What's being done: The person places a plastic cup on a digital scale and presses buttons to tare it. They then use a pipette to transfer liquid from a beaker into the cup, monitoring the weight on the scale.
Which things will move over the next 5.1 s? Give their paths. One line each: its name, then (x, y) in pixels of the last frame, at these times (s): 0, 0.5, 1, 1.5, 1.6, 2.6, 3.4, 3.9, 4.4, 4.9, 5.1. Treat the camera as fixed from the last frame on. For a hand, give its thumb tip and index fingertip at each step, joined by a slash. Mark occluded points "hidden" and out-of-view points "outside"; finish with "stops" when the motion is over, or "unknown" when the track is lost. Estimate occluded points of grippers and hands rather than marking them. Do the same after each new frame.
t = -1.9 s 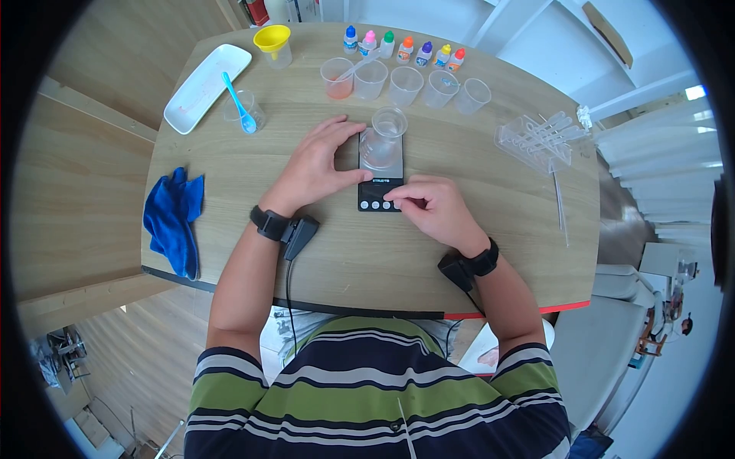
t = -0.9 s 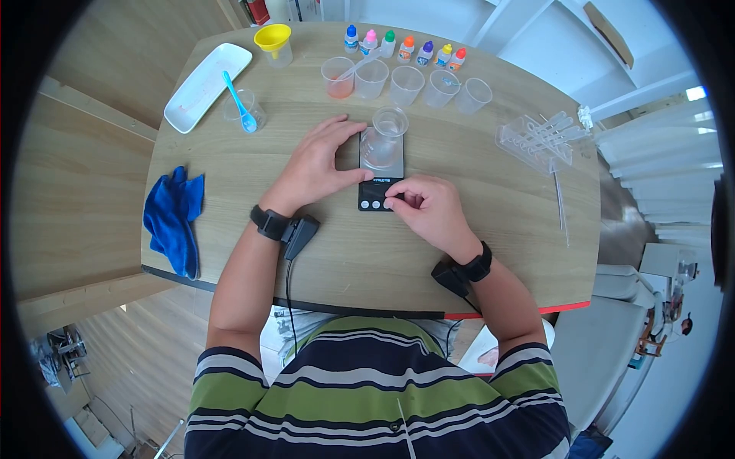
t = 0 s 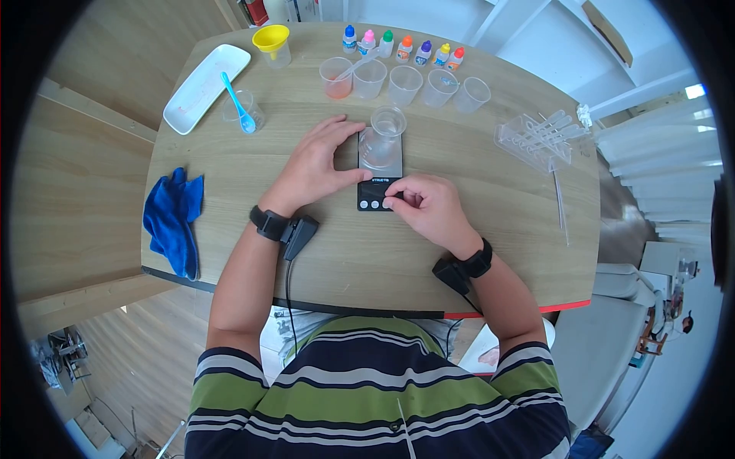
right hand: (389, 203)/(392, 196) (390, 208)/(388, 202) (388, 206)/(389, 203) (389, 206)/(390, 203) (389, 207)/(389, 204) (385, 222)/(379, 211) (386, 221)/(379, 211) (386, 219)/(378, 210) (388, 216)/(379, 208) (390, 206)/(395, 199) (389, 204)/(397, 198)

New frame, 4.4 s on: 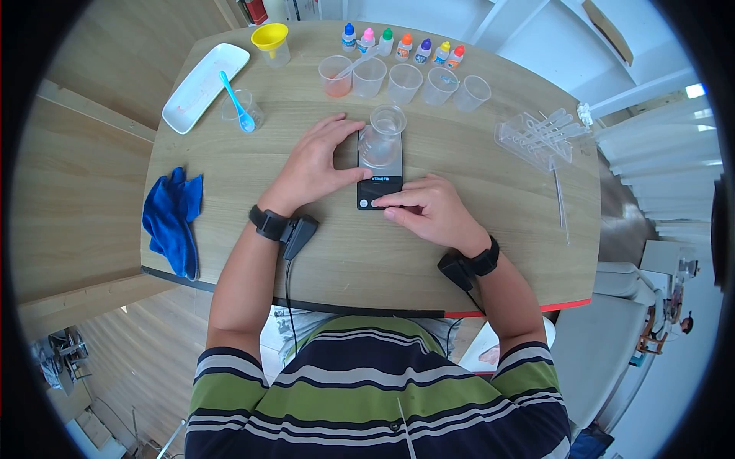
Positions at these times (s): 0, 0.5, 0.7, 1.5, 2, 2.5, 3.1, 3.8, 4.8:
right hand: (388, 216)/(379, 207) (390, 205)/(395, 198) (389, 203)/(397, 197) (389, 204)/(397, 197) (392, 204)/(397, 196) (388, 213)/(393, 195) (388, 213)/(394, 196) (388, 202)/(396, 197) (388, 200)/(396, 194)

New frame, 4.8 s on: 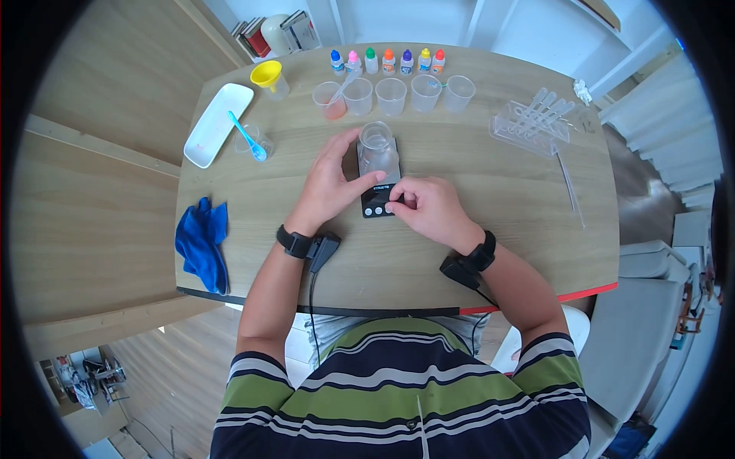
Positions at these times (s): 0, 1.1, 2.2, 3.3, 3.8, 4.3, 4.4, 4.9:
clear glass conical flask: (377, 150) (288, 118) (298, 114) stops
clear plastic cup: (390, 98) (390, 98) (390, 98) (387, 91) (370, 147) (377, 150) stops
left hand: (381, 177)/(362, 130) (314, 122)/(287, 115) (408, 122)/(420, 75) (382, 100)/(387, 72) (365, 157)/(373, 121) (373, 162)/(386, 121) (374, 163)/(386, 122) (383, 165)/(392, 111)

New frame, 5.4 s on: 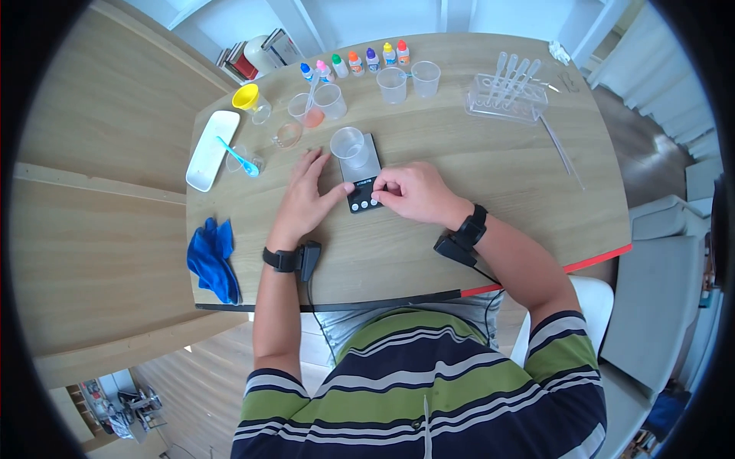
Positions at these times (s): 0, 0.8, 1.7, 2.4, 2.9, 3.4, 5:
left hand: (345, 184)/(323, 153) (352, 185)/(333, 140) stops
right hand: (377, 196)/(380, 192) (377, 193)/(379, 189) (384, 178)/(385, 175) stops

